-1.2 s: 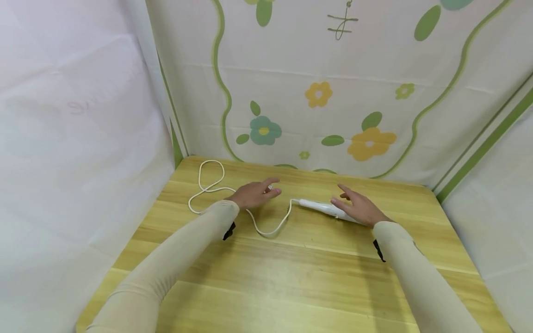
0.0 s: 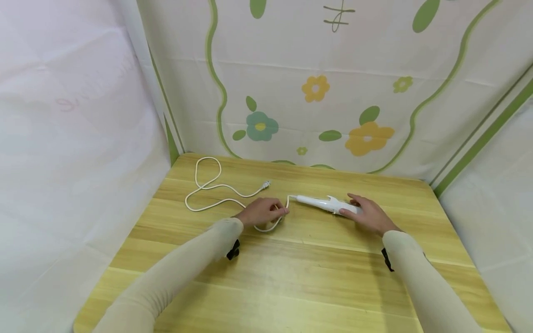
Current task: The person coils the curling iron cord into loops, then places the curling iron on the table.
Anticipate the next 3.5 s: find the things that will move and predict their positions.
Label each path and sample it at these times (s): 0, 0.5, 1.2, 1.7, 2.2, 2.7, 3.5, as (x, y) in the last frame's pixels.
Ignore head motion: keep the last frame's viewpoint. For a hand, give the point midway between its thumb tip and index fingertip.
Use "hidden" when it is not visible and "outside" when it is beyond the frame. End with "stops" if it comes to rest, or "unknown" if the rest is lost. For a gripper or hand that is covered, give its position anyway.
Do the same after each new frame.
white curling iron with cord: (331, 205) (333, 206) (331, 209) (328, 212) (326, 207) (328, 199) (311, 201)
left hand: (286, 214) (285, 220) (279, 210) (272, 205) (268, 198) (262, 193) (237, 182)
right hand: (346, 202) (349, 209) (347, 217) (344, 222) (346, 216) (350, 209) (336, 208)

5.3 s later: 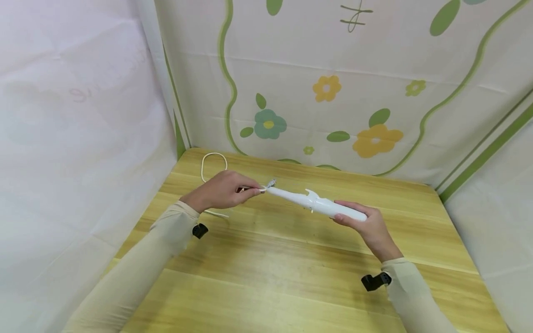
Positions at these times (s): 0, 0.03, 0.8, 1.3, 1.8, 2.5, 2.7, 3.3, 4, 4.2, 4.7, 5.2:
white curling iron with cord: (314, 203) (314, 203) (315, 217) (322, 196) (327, 191) (336, 191) (331, 199) (323, 220) (330, 210) (332, 205) (330, 198) (335, 196)
left hand: (259, 194) (260, 194) (269, 190) (278, 200) (275, 202) (278, 197) (278, 195) (277, 184) (280, 199) (284, 204) stops
right hand: (337, 211) (337, 212) (344, 222) (350, 207) (353, 204) (360, 205) (356, 211) (352, 227) (360, 219) (362, 215) (360, 209) (361, 208)

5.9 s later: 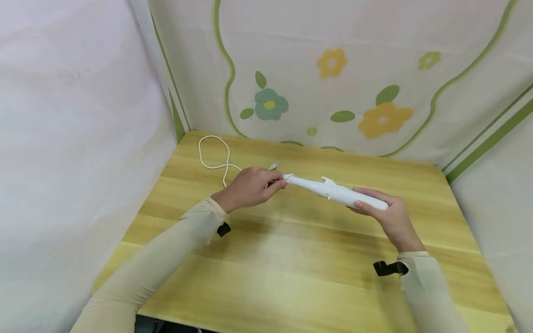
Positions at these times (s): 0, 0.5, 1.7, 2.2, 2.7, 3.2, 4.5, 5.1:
white curling iron with cord: (331, 190) (329, 201) (337, 179) (340, 177) (346, 174) (340, 185) (330, 198) (333, 187)
left hand: (284, 189) (289, 176) (300, 178) (295, 189) (293, 197) (289, 195) (282, 191) (293, 200)
right hand: (358, 200) (360, 207) (369, 190) (369, 189) (375, 185) (367, 195) (362, 205) (366, 195)

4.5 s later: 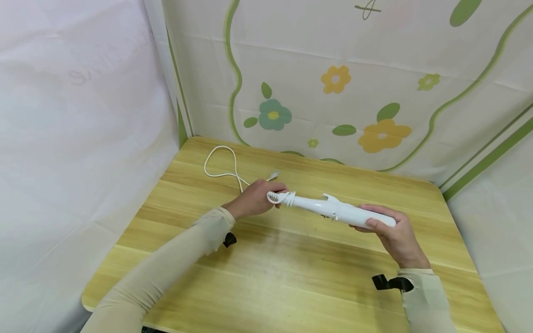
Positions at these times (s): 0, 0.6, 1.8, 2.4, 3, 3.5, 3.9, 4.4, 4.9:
white curling iron with cord: (332, 208) (336, 197) (346, 189) (331, 209) (322, 224) (329, 215) (333, 204) (332, 201) (339, 196)
left hand: (285, 199) (296, 208) (293, 207) (291, 194) (288, 192) (288, 199) (293, 210) stops
right hand: (364, 216) (368, 207) (373, 201) (360, 218) (354, 226) (362, 220) (365, 212) (363, 211) (366, 208)

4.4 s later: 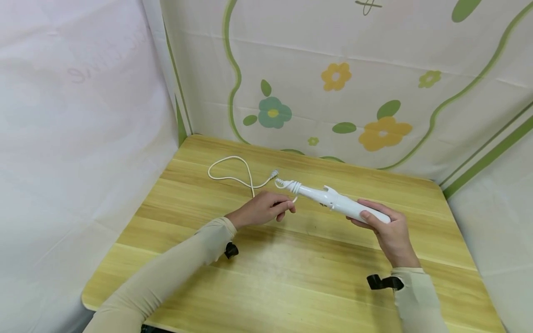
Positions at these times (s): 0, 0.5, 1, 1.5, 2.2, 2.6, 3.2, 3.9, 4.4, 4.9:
white curling iron with cord: (332, 199) (339, 194) (339, 200) (325, 219) (328, 223) (332, 214) (331, 199) (333, 200) (329, 209) (323, 228)
left hand: (293, 211) (295, 209) (295, 207) (292, 198) (291, 203) (290, 210) (295, 212) (293, 212) (293, 206) (290, 206)
right hand: (363, 209) (366, 206) (366, 210) (355, 224) (361, 227) (366, 218) (362, 208) (361, 211) (357, 219) (354, 231)

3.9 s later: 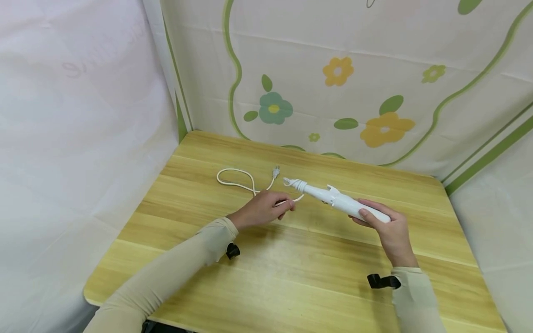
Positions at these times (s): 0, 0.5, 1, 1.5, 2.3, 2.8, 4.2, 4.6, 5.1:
white curling iron with cord: (335, 197) (331, 206) (324, 225) (332, 219) (327, 201) (334, 196) (324, 225) (327, 222) (329, 205)
right hand: (363, 208) (359, 216) (355, 228) (365, 222) (358, 209) (361, 207) (356, 226) (361, 223) (363, 212)

